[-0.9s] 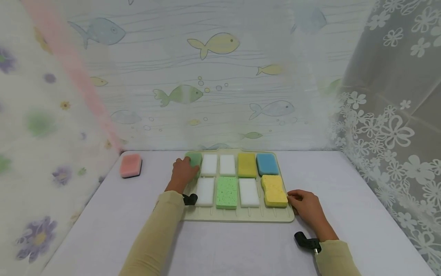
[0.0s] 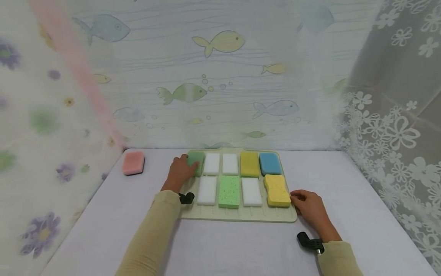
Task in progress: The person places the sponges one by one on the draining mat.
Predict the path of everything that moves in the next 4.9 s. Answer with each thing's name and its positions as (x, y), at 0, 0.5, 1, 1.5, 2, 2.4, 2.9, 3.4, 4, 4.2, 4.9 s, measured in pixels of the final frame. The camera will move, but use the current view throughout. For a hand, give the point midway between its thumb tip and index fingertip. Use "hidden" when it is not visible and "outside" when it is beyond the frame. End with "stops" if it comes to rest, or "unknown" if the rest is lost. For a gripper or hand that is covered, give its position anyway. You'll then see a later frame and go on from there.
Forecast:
pink sponge with dark scouring pad: (134, 163) (134, 163) (134, 163) (134, 161) (134, 160) (134, 160) (136, 163) (137, 167) (144, 172) (146, 173) (159, 181)
left hand: (190, 159) (172, 156) (153, 154) (142, 156) (139, 160) (138, 161) (139, 162) (140, 166) (147, 171) (148, 172) (161, 179)

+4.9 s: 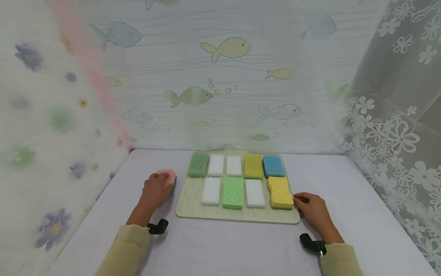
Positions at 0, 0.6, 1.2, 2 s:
pink sponge with dark scouring pad: (165, 180) (176, 184) (184, 187) (193, 187)
left hand: (167, 178) (177, 182) (187, 186) (196, 187)

